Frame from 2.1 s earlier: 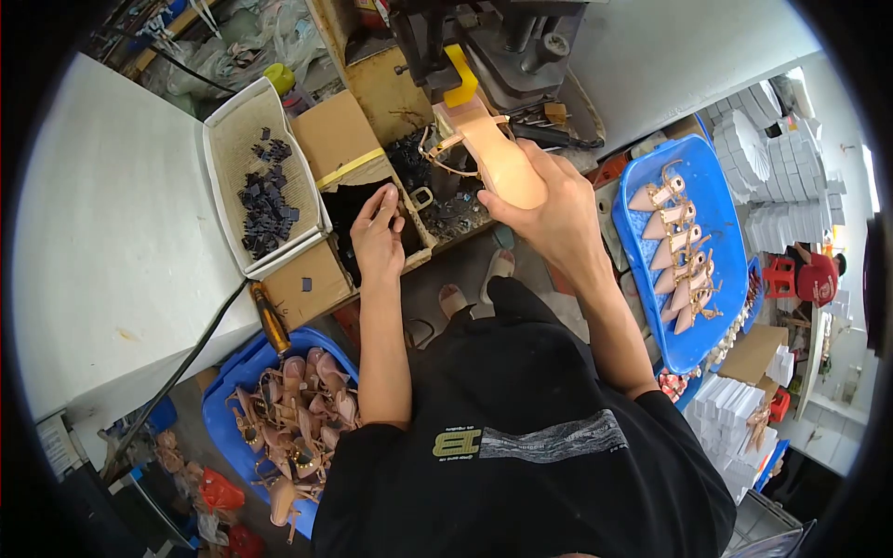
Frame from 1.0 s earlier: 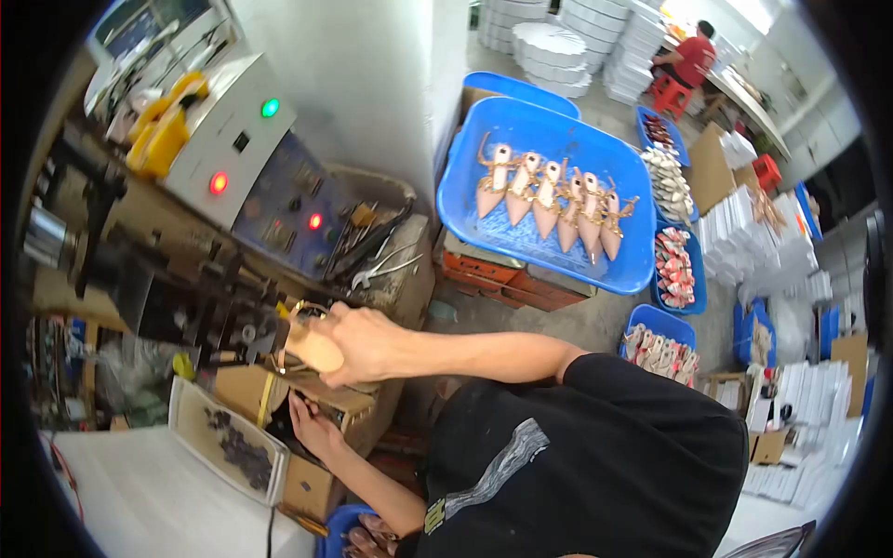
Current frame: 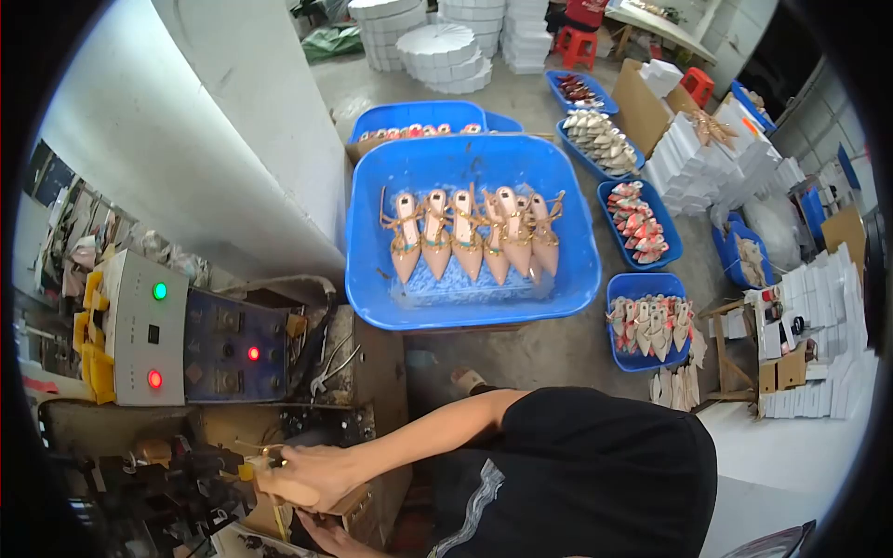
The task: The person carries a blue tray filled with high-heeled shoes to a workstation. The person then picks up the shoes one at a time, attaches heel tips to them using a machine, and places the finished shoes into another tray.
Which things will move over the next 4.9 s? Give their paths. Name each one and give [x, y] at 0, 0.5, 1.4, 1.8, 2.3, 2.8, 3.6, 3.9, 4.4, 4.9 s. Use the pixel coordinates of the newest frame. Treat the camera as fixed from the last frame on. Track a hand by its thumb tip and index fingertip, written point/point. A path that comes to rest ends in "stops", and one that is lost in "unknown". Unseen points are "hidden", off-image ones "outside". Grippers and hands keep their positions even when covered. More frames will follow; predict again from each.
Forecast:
pink studded high-heeled shoe: [283, 481] [481, 198] hidden hidden hidden hidden hidden hidden hidden [473, 230]
pink studded high-heeled shoe: hidden hidden outside outside outside [259, 508] [261, 513] [266, 514] [272, 517] [268, 508]
left hand: [296, 513]/[297, 504] [242, 491]/[238, 491] outside outside outside [281, 529]/[280, 518] [296, 523]/[294, 515] stops
right hand: [327, 514]/[277, 483] [454, 228]/[455, 210] [392, 311]/[393, 291] [313, 478]/[297, 470] [392, 556]/[327, 542] [307, 507]/[267, 481] [301, 509]/[264, 484] [301, 505]/[266, 481] [304, 510]/[265, 480] [307, 510]/[274, 474]

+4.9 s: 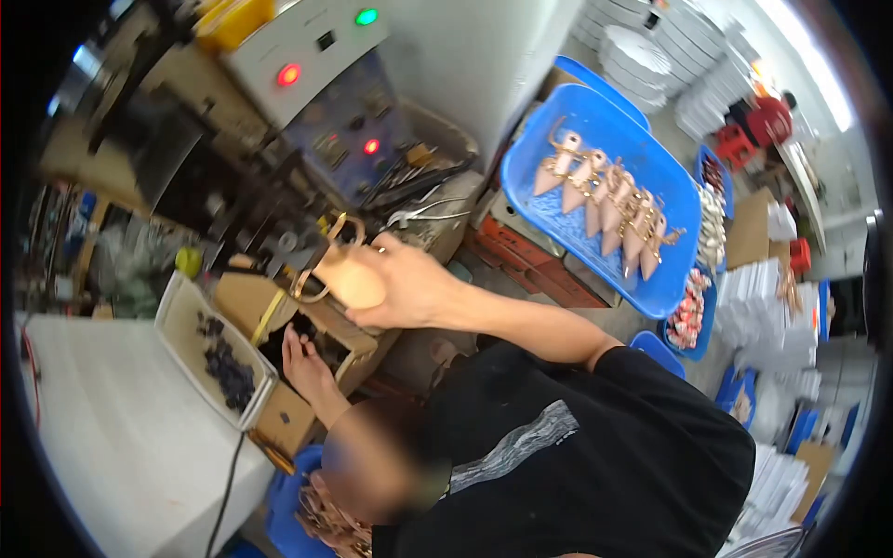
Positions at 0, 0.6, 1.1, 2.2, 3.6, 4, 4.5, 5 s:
pink studded high-heeled shoe: [346, 275] [350, 276] [437, 240] [559, 185] hidden hidden hidden hidden
pink studded high-heeled shoe: hidden hidden hidden [339, 557] [368, 386] [339, 269] [319, 273] [320, 278]
left hand: [290, 334]/[289, 324] [291, 330]/[292, 323] [285, 336]/[283, 329] [331, 546]/[321, 553] [355, 426]/[340, 396] [317, 298]/[331, 293] [289, 330]/[296, 325] [292, 328]/[294, 323]
right hand: [360, 315]/[352, 252] [367, 320]/[350, 250] [482, 298]/[469, 227] [540, 186]/[551, 171] [452, 415]/[390, 339] [369, 331]/[367, 249] [347, 324]/[335, 251] [343, 328]/[337, 255]

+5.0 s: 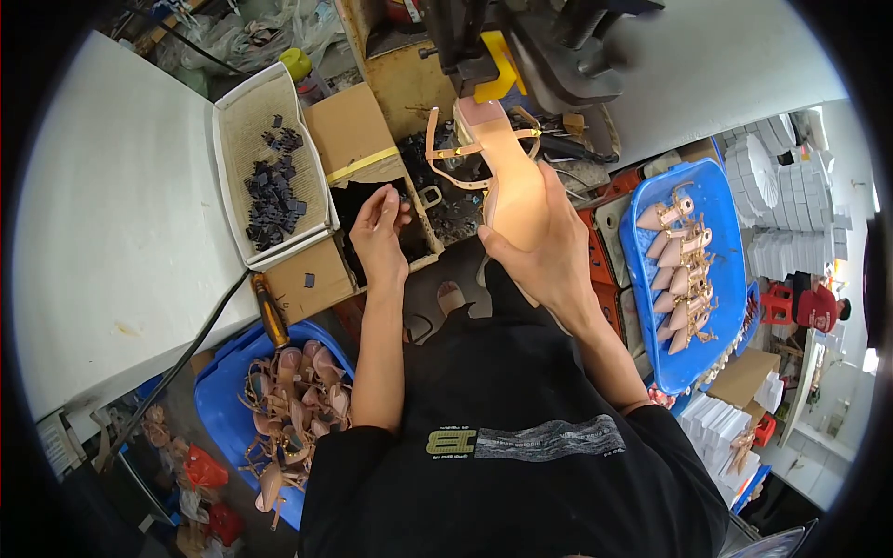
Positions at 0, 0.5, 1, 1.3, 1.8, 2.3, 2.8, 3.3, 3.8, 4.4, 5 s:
pink studded high-heeled shoe: [505, 167] [510, 175] [506, 172] [506, 177] [516, 191] [544, 186] [708, 212] [678, 205] hidden hidden hidden
pink studded high-heeled shoe: hidden hidden hidden hidden hidden hidden hidden hidden [259, 441] [243, 431] [306, 437]
left hand: [392, 193]/[392, 189] [395, 194]/[392, 189] [396, 196]/[394, 188] [408, 213]/[404, 198] [393, 206]/[393, 193] [395, 199]/[394, 188] [445, 127]/[429, 115] [479, 123]/[481, 106] [486, 114]/[483, 106] [251, 414]/[228, 411] [273, 465]/[271, 460]
right hand: [492, 231]/[540, 160] [493, 229]/[536, 162] [483, 231]/[533, 158] [487, 230]/[528, 159] [499, 240]/[550, 159] [509, 245]/[544, 167] [683, 211]/[695, 203] [651, 202]/[655, 199] [644, 183]/[655, 175] [637, 229]/[642, 223] [496, 426]/[450, 342]

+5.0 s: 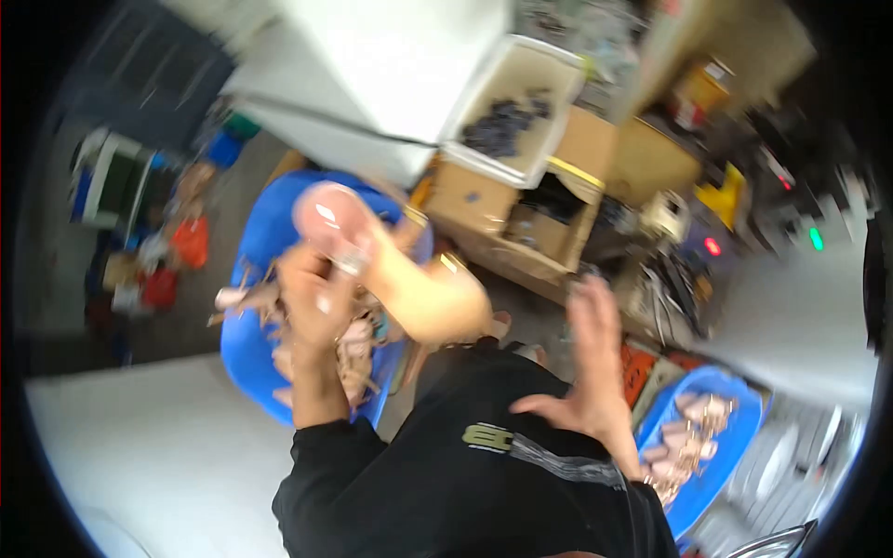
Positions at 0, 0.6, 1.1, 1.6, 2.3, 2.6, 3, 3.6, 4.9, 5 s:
pink studded high-heeled shoe: [391, 268] [670, 257] [672, 250] [671, 254] [664, 273] [672, 276] [672, 278] [670, 279] [704, 420] [698, 420]
small black heel tip: [470, 195] [470, 195] [468, 193] [503, 199] hidden hidden hidden hidden hidden hidden
left hand: [365, 249]/[362, 246] [625, 225]/[611, 211] [478, 195]/[476, 184] [511, 199]/[514, 187] [547, 215]/[547, 199] [573, 229]/[571, 217] [575, 232]/[573, 221] [573, 232]/[572, 222] [647, 244]/[655, 217] [558, 254]/[560, 229]
right hand: [529, 394]/[579, 299] [648, 295]/[690, 278] [652, 286]/[688, 268] [653, 285]/[690, 269] [648, 292]/[683, 280] [648, 297]/[689, 282] [648, 298]/[686, 281] [647, 302]/[687, 277] [721, 407]/[734, 409] [711, 403]/[731, 403]

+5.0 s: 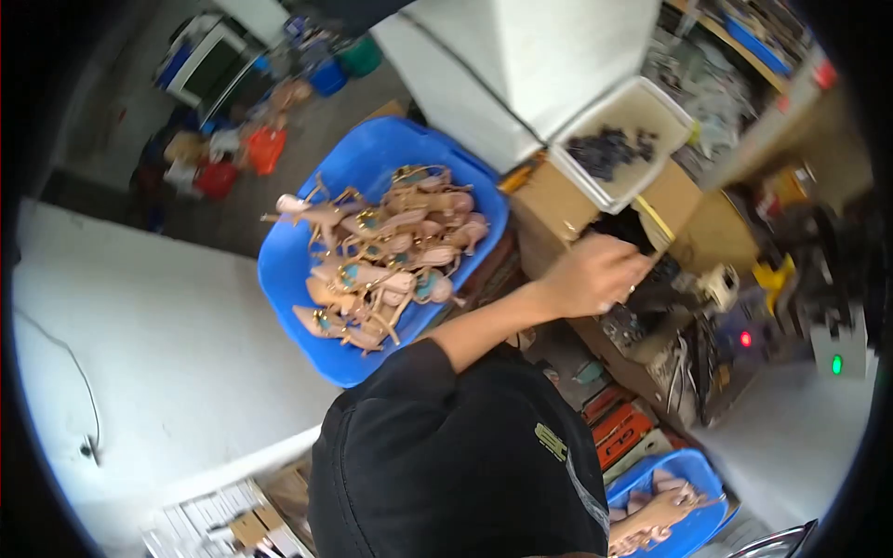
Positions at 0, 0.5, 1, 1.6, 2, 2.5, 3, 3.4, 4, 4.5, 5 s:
pink studded high-heeled shoe: hidden [332, 211] [588, 288] [718, 342] [712, 319] [706, 319] [711, 314] [711, 317] [700, 323] stops
handful of black heel tips: hidden hidden hidden hidden [649, 154] [649, 154] [648, 159] [646, 165] [626, 133] [617, 137] [636, 266]
left hand: [621, 276]/[631, 255] [332, 226]/[331, 214] [511, 361]/[526, 293] [696, 289]/[696, 281] [652, 169]/[654, 148] [642, 167]/[647, 144] [641, 165]/[653, 152] [638, 168]/[654, 159] [618, 117]/[626, 120] [615, 115]/[623, 120] [639, 254]/[648, 258]
right hand: [688, 484]/[704, 493] [675, 358]/[691, 350] [531, 374]/[604, 301] [678, 359]/[722, 370] [678, 325]/[729, 346] [676, 321]/[719, 344] [680, 318]/[725, 336] [681, 319]/[724, 338] [679, 315]/[722, 332] [679, 314]/[723, 324] [674, 317]/[728, 334]

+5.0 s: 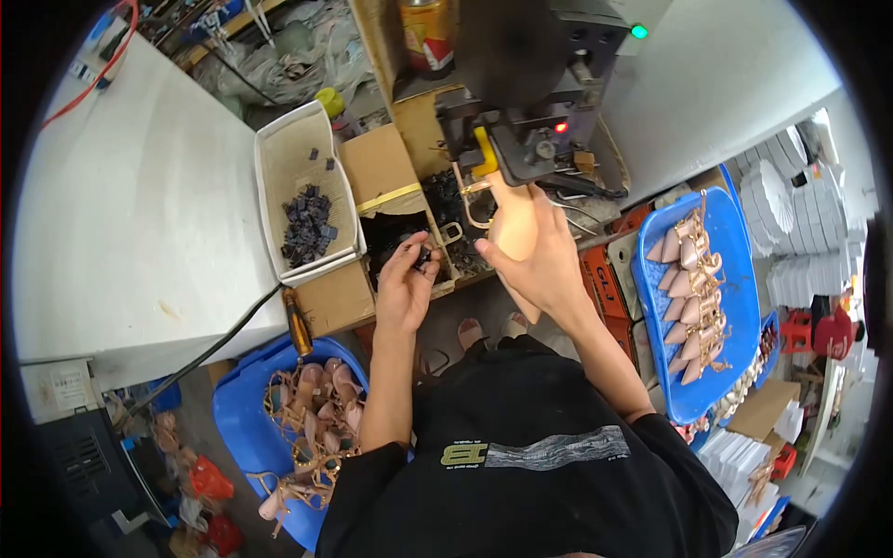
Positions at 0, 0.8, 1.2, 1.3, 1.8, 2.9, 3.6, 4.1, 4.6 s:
pink studded high-heeled shoe: [509, 212] [588, 244] [700, 221] [685, 220] [676, 244] hidden [686, 224] stops
pink studded high-heeled shoe: hidden hidden hidden hidden [348, 509] [354, 480] [553, 281] [507, 190] [504, 189]
handful of black heel tips: [421, 258] [412, 242] hidden hidden hidden hidden hidden [405, 243] [403, 240]
left hand: [411, 248]/[420, 237] [394, 236]/[408, 233] [464, 154]/[460, 151] [491, 138]/[482, 131] [482, 210]/[476, 202] [351, 479]/[347, 475] [427, 332]/[496, 305] [404, 225]/[412, 222] [415, 226]/[409, 225]
right hand: [489, 247]/[539, 181] [594, 280]/[618, 230] [680, 216]/[688, 210] [665, 215]/[672, 209] [658, 229]/[668, 216] [524, 314]/[515, 293] [558, 348]/[581, 266] [496, 242]/[537, 189] [495, 239]/[533, 189]

